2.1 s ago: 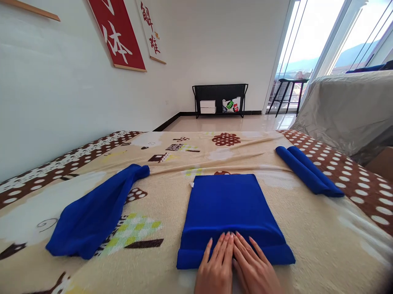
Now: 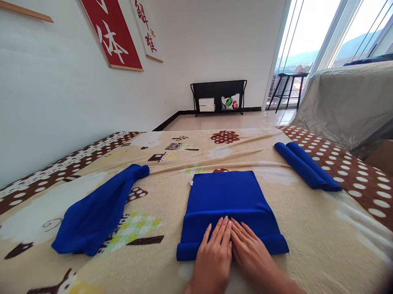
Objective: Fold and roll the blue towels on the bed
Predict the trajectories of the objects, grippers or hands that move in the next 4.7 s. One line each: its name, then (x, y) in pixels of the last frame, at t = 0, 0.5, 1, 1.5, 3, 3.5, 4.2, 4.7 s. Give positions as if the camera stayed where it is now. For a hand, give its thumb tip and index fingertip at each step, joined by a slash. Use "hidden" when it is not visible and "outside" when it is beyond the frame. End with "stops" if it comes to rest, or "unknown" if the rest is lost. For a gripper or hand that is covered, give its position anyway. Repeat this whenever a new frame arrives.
blue towel with white tag: (229, 215) (228, 217) (228, 213) (227, 225) stops
left hand: (223, 245)/(229, 223) (179, 254)/(193, 241) (177, 249)/(188, 243) (183, 263)/(195, 248) (194, 247)/(201, 227) (187, 242)/(192, 223) (179, 255)/(190, 244) (179, 262)/(183, 257)
right hand: (238, 242)/(227, 225) (289, 252)/(276, 236) (283, 246)/(276, 239) (282, 254)/(270, 244) (258, 245)/(255, 224) (262, 240)/(262, 218) (272, 247)/(265, 229) (280, 249)/(281, 249)

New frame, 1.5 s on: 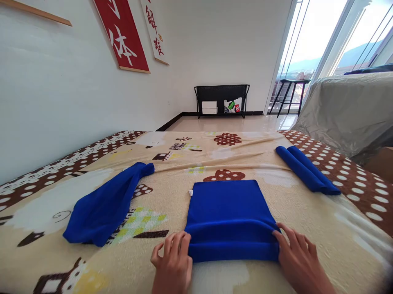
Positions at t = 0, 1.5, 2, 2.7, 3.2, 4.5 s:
left hand: (188, 255)/(199, 241) (198, 241)/(205, 222) (191, 236)/(196, 218) (184, 247)/(194, 237) (184, 254)/(188, 250) (211, 227)/(210, 211)
right hand: (282, 249)/(270, 240) (259, 241)/(257, 222) (263, 237)/(263, 216) (273, 244)/(266, 226) (280, 246)/(281, 246) (252, 225)/(248, 209)

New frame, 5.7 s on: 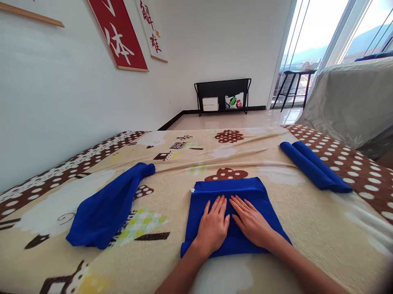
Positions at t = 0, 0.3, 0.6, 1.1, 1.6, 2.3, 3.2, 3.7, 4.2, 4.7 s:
left hand: (227, 218)/(226, 201) (215, 211)/(210, 197) (217, 218)/(217, 203) (201, 213)/(203, 200) (200, 183)/(199, 184) (221, 196)/(221, 182) (192, 259)/(203, 248) (181, 255)/(196, 251) (221, 252)/(228, 235) (229, 248)/(233, 229)
right hand: (235, 217)/(230, 202) (256, 212)/(257, 194) (256, 214)/(256, 197) (262, 206)/(259, 191) (254, 178)/(257, 180) (232, 198)/(227, 183) (279, 258)/(268, 239) (283, 260)/(272, 248) (254, 252)/(236, 235) (243, 250)/(230, 230)

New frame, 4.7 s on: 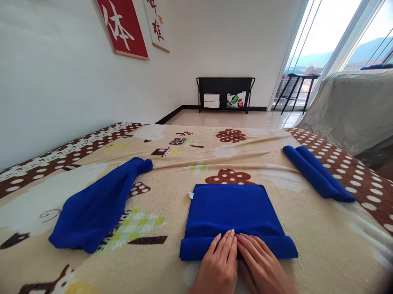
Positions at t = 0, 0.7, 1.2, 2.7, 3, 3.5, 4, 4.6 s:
blue towel with white tag: (233, 223) (232, 220) (232, 219) (233, 219) (232, 222) (232, 234) (232, 232) (232, 228)
left hand: (233, 257)/(237, 236) (213, 238)/(216, 215) (220, 218)/(222, 200) (189, 254)/(204, 238) (188, 249)/(202, 238) (234, 275)/(237, 249) (226, 265)/(233, 243) (228, 239)/(229, 216)
right hand: (247, 258)/(235, 237) (257, 240)/(255, 215) (242, 222)/(234, 205) (286, 255)/(268, 236) (286, 250)/(276, 248) (253, 262)/(237, 240) (244, 261)/(236, 239) (243, 234)/(238, 214)

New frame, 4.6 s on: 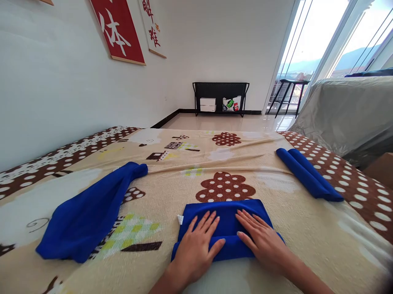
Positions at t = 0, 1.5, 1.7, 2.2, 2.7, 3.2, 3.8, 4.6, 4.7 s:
blue towel with white tag: (227, 230) (227, 231) (226, 231) (228, 238) (228, 238) (227, 237) (225, 237) (225, 242) (224, 242)
left hand: (223, 242)/(224, 218) (180, 275)/(199, 255) (186, 259)/(199, 246) (181, 254)/(196, 242) (209, 262)/(223, 241) (213, 265)/(227, 240) (184, 266)/(199, 246) (217, 257)/(223, 234) (214, 260)/(219, 235)
right hand: (238, 236)/(233, 216) (282, 262)/(264, 242) (276, 250)/(260, 237) (272, 247)/(261, 241) (259, 258)/(238, 238) (249, 259)/(234, 240) (276, 258)/(265, 237) (247, 259)/(231, 238) (248, 260)/(236, 238)

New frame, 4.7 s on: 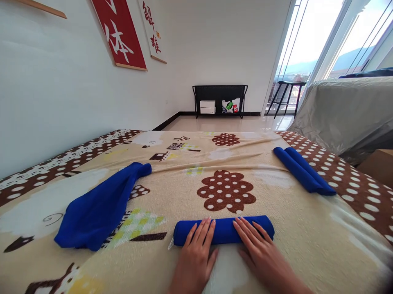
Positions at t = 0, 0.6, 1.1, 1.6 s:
blue towel with white tag: (223, 231) (224, 229) (223, 226) (246, 224)
left hand: (215, 247)/(219, 225) (217, 238)/(220, 217) (187, 228)/(198, 219) (198, 240)/(211, 225)
right hand: (246, 247)/(234, 227) (240, 234)/(232, 216) (264, 227)/(249, 214) (280, 210)/(265, 202)

